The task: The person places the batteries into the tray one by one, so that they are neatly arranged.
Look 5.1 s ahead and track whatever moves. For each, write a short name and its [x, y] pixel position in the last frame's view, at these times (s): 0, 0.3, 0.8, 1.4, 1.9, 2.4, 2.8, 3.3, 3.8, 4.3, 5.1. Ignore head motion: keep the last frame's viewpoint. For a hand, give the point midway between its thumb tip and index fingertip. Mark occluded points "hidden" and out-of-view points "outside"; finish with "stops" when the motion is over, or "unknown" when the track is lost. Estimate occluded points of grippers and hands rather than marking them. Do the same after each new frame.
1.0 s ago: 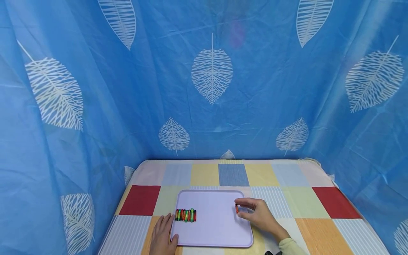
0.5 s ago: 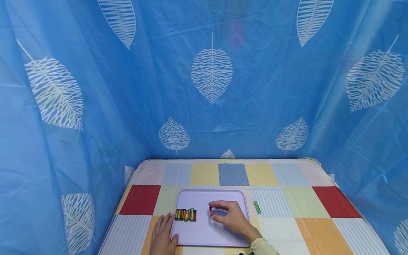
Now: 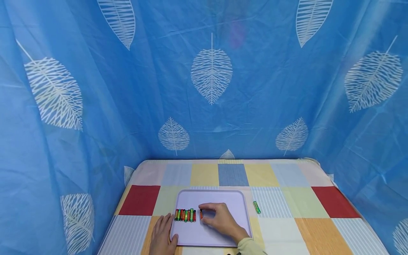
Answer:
green battery: [257, 207] [257, 207] [257, 207] [257, 207] [257, 207] [257, 207] [257, 207] [257, 207] [256, 207] [253, 206] [221, 210]
right hand: [201, 215] [197, 215] [196, 216] [207, 214] [228, 210] [246, 207] [257, 207] [259, 207] [256, 207] [253, 207] [221, 212]

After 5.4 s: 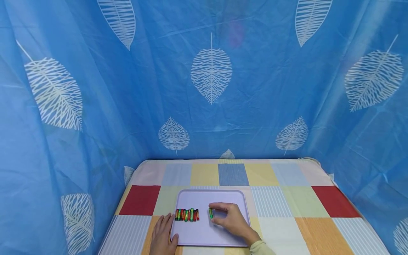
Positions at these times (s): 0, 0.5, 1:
right hand: [211, 215] [203, 216] unknown

